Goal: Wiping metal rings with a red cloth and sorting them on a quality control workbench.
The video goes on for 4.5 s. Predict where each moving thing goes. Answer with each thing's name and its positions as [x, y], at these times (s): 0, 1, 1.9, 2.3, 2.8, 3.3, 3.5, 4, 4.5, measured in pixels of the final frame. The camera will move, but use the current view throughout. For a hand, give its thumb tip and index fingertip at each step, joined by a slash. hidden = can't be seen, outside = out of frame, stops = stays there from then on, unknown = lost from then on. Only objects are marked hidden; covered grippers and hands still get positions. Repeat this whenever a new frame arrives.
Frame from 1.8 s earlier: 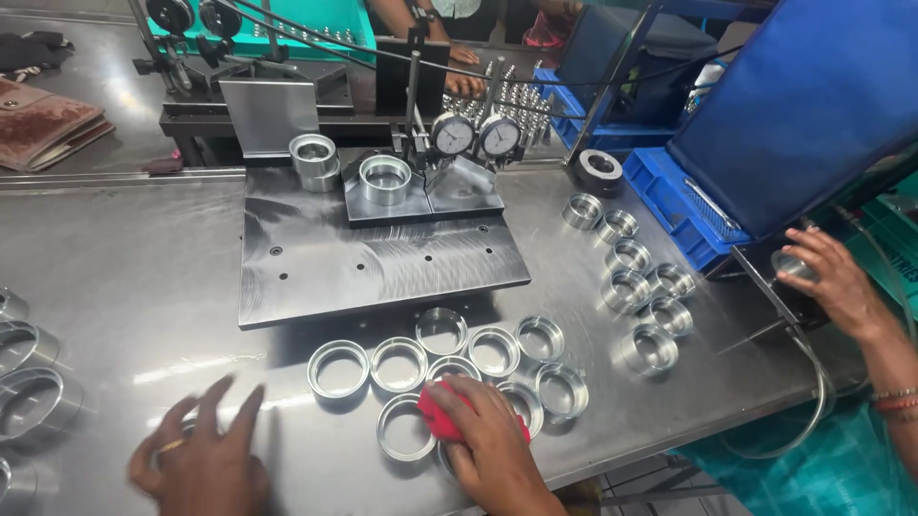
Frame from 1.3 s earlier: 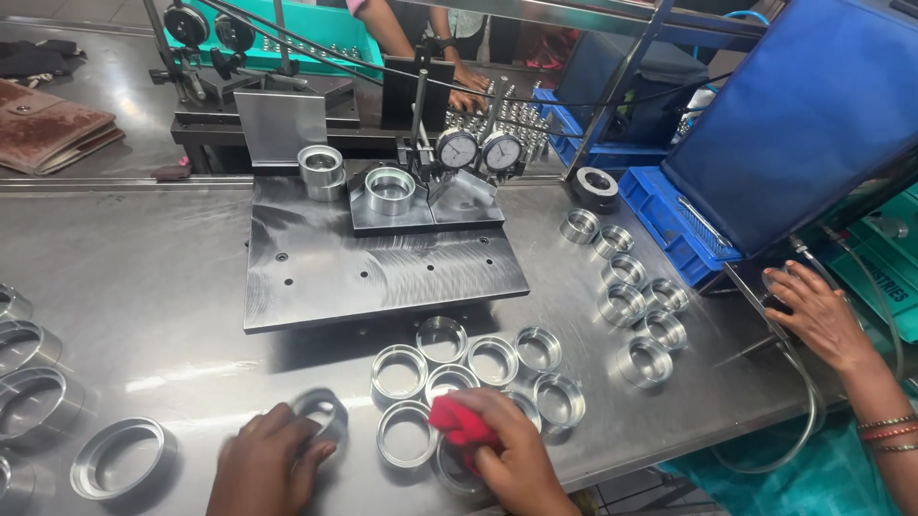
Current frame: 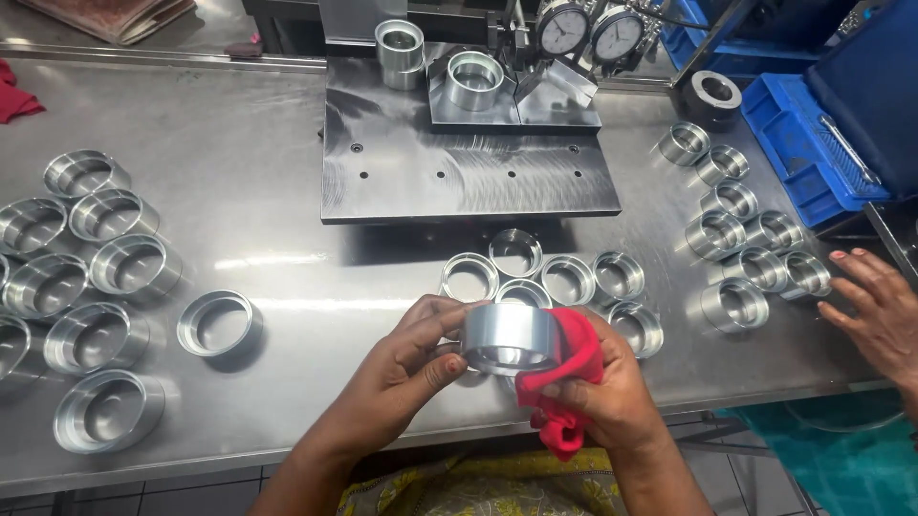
red cloth: [568, 380] [509, 330] [516, 319] [471, 327] [502, 323] [547, 325] [535, 318] [555, 278] [531, 279]
shiny metal ring: [509, 338] [339, 336] [289, 314] [289, 314] [289, 314] [289, 314] hidden hidden hidden
shiny metal ring: [469, 280] [469, 280] [414, 289] [443, 352] [467, 327] [491, 303] [475, 285] [363, 305] [339, 317]
left hand: [463, 358]/[487, 307] [404, 381]/[357, 283] [422, 326]/[419, 311] [456, 367]/[452, 349] [496, 356]/[510, 312] [460, 332]/[456, 329] [426, 293]/[448, 262] [377, 319]/[370, 268] [366, 338]/[346, 287]
right hand: [550, 384]/[545, 321] [524, 349]/[510, 302] [531, 341]/[531, 290] [520, 347]/[493, 288] [488, 339]/[484, 295] [539, 350]/[512, 303] [522, 345]/[518, 280] [558, 307]/[569, 250] [536, 303]/[534, 259]

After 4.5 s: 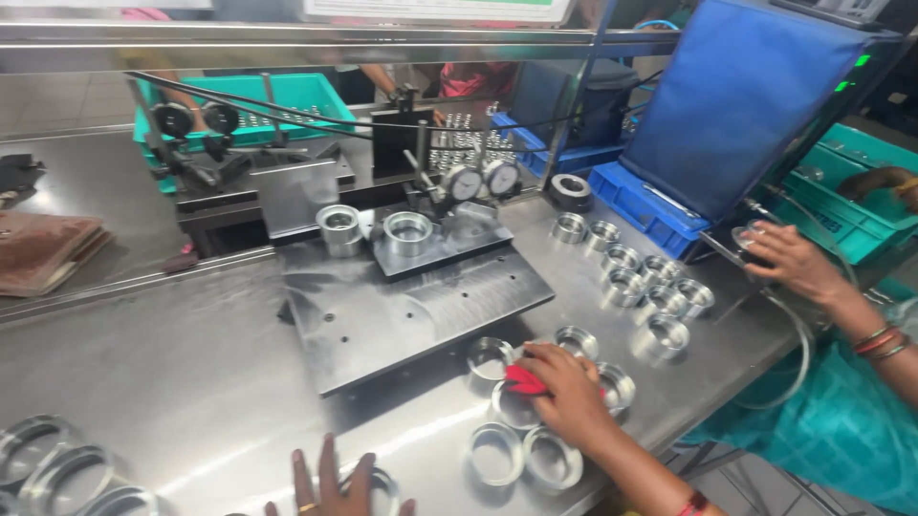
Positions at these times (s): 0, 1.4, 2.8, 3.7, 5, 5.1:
red cloth: [525, 380] [535, 378] [522, 385] [538, 381] [531, 430] [560, 490]
shiny metal ring: [373, 492] hidden hidden [299, 490] stops
shiny metal ring: [495, 454] [495, 454] hidden hidden [536, 473] [533, 465]
left hand: [403, 503]/[362, 460] [292, 475]/[238, 452] [486, 428]/[459, 397] [502, 433]/[503, 408] [569, 498]/[535, 511] [570, 501]/[549, 496]
right hand: [538, 398]/[520, 362] [550, 395]/[534, 354] [544, 402]/[519, 363] [553, 398]/[540, 353] [557, 457]/[515, 425] [533, 459]/[501, 445]

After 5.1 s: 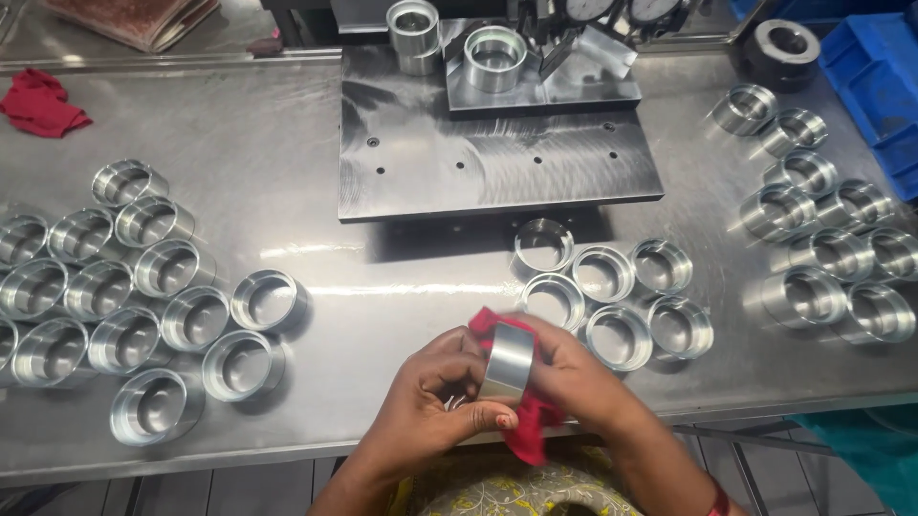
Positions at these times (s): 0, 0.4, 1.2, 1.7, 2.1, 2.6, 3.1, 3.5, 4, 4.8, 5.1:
red cloth: [522, 401] [575, 385] [571, 317] [614, 328] [546, 372] [578, 414] [544, 372] [614, 307] [627, 326] [553, 329] [621, 389]
shiny metal ring: [508, 364] [515, 338] [376, 295] [334, 290] stops
shiny metal ring: [551, 301] [551, 301] [551, 301] [507, 303] [534, 365] [524, 351] [485, 344] [419, 324] [377, 340] stops
shiny metal ring: [544, 247] [544, 247] [544, 247] [544, 247] [544, 247] [544, 247] [544, 247] [544, 247] [500, 270] [544, 368] [554, 333]
left hand: [511, 423]/[498, 404] [464, 357]/[486, 300] [398, 335]/[411, 278] [516, 346]/[507, 338] [534, 424]/[520, 402] [519, 408]/[512, 390] [506, 385]/[499, 309] [449, 359]/[457, 297] [496, 303]/[500, 295] [552, 415]/[540, 392] [505, 359]/[529, 340]
right hand: [505, 360]/[485, 329] [566, 394]/[551, 333] [581, 338]/[574, 280] [614, 338]/[618, 283] [534, 355]/[506, 307] [556, 375]/[525, 338] [550, 386]/[519, 338] [621, 334]/[627, 271] [623, 343]/[629, 289] [548, 350]/[532, 306] [608, 383]/[580, 304]

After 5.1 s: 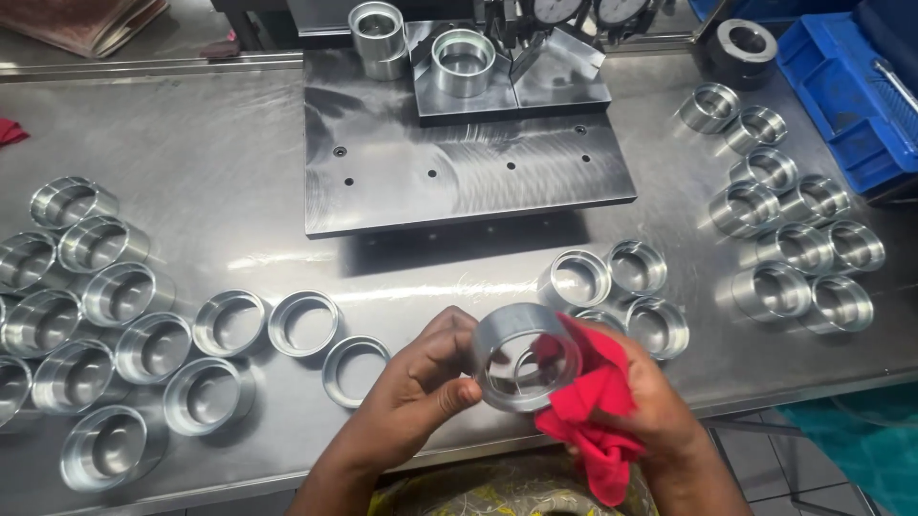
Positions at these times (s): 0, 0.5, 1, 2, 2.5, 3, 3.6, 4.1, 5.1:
red cloth: [594, 409] [541, 373] [644, 349] [535, 393] [574, 422] [632, 311] [593, 358] [571, 366] [605, 358]
shiny metal ring: [525, 357] [476, 359] [382, 310] stops
shiny metal ring: [535, 391] [535, 391] [535, 391] [520, 394] [517, 362] [426, 380] [403, 387] stops
shiny metal ring: [597, 324] [597, 324] [597, 324] [597, 324] [597, 324] [597, 324] [571, 366] [550, 378] [510, 346]
left hand: [478, 390]/[500, 367] [509, 401]/[490, 308] [489, 400]/[513, 369] [534, 451]/[510, 431] [488, 372]/[505, 307] [474, 398]/[482, 375] [561, 401]/[549, 386] [579, 426]/[576, 391] [542, 360]/[506, 281]
right hand: [581, 404]/[549, 326] [530, 391]/[517, 343] [639, 360]/[653, 301] [517, 382]/[500, 332] [561, 431]/[559, 373] [636, 336]/[643, 285] [633, 389]/[611, 324] [557, 385]/[534, 348] [597, 385]/[589, 327]

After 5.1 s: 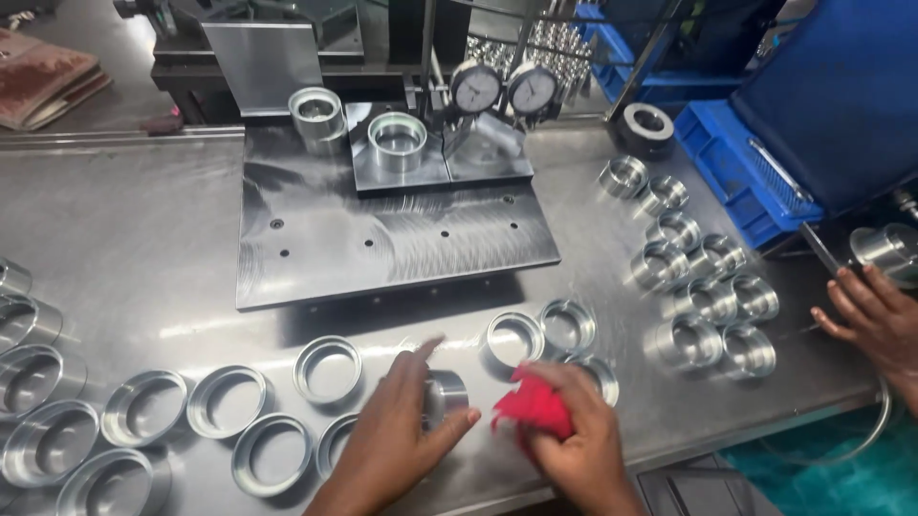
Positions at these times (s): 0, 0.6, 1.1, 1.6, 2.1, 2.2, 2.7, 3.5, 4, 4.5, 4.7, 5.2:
red cloth: [534, 406] [545, 383] [496, 422] [483, 415] [541, 460] [534, 460] [569, 409] [566, 416] [505, 426] [554, 484] [562, 472] [532, 444]
shiny metal ring: [442, 400] [381, 383] stops
shiny metal ring: [514, 341] [501, 341] [488, 387] [469, 453] [472, 412] [470, 410] [441, 433] [414, 443] stops
shiny metal ring: [595, 381] [595, 381] [595, 381] [595, 381] [595, 381] [595, 381] [595, 381] [508, 403] [492, 448] [498, 417] [504, 405] [483, 420]
left hand: [474, 413]/[439, 333] [489, 396]/[501, 365] [491, 457]/[489, 436] [488, 486]/[469, 464] [426, 425]/[453, 377] [423, 421]/[451, 366] [491, 467]/[462, 376] [516, 443]/[505, 417] [508, 495]/[466, 475] [460, 449]/[474, 439] [453, 429]/[479, 373] [497, 487]/[484, 356]
right hand: [530, 433]/[516, 376] [545, 397]/[554, 350] [482, 446]/[465, 412] [464, 441]/[449, 402] [533, 451]/[524, 380] [518, 456]/[517, 388] [549, 425]/[558, 371] [571, 430]/[565, 373] [508, 449]/[481, 390] [534, 467]/[512, 408] [558, 468]/[544, 388] [521, 457]/[515, 414]

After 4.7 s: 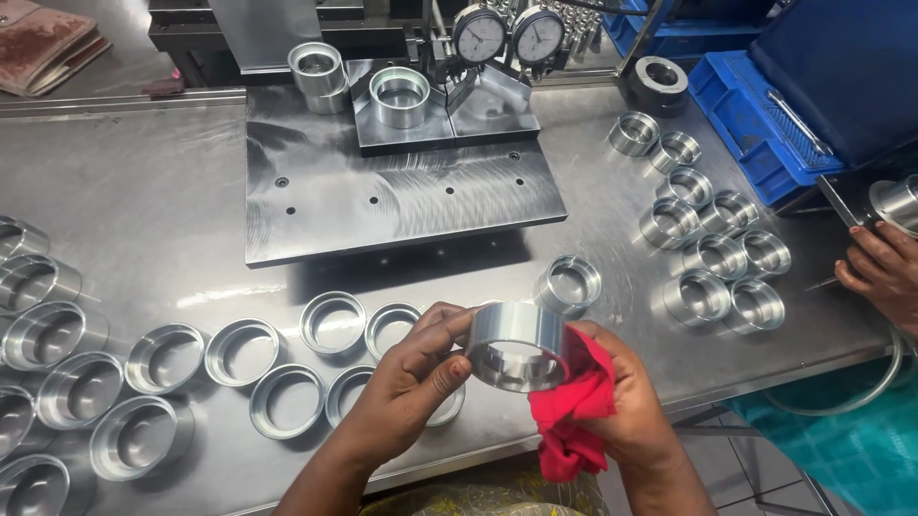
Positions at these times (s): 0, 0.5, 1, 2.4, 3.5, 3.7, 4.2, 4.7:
red cloth: [574, 409] [544, 382] [599, 346] [569, 433] [592, 372] [591, 374] [594, 373] [499, 373]
shiny metal ring: [516, 345] [496, 358] [486, 302] [461, 316] stops
shiny metal ring: [571, 284] [571, 284] [571, 284] [522, 363] [509, 385] [527, 391] [497, 371] [479, 369]
left hand: [467, 361]/[492, 313] [510, 416]/[497, 299] [502, 352]/[524, 296] [512, 401]/[513, 388] [478, 371]/[549, 350] [567, 437]/[557, 359] [356, 355]/[358, 304] [230, 384]/[217, 307]
right hand: [570, 404]/[556, 331] [533, 396]/[528, 353] [593, 357]/[618, 312] [550, 399]/[522, 362] [592, 376]/[589, 332] [590, 372]/[591, 333] [587, 372]/[601, 329] [490, 417]/[470, 317]

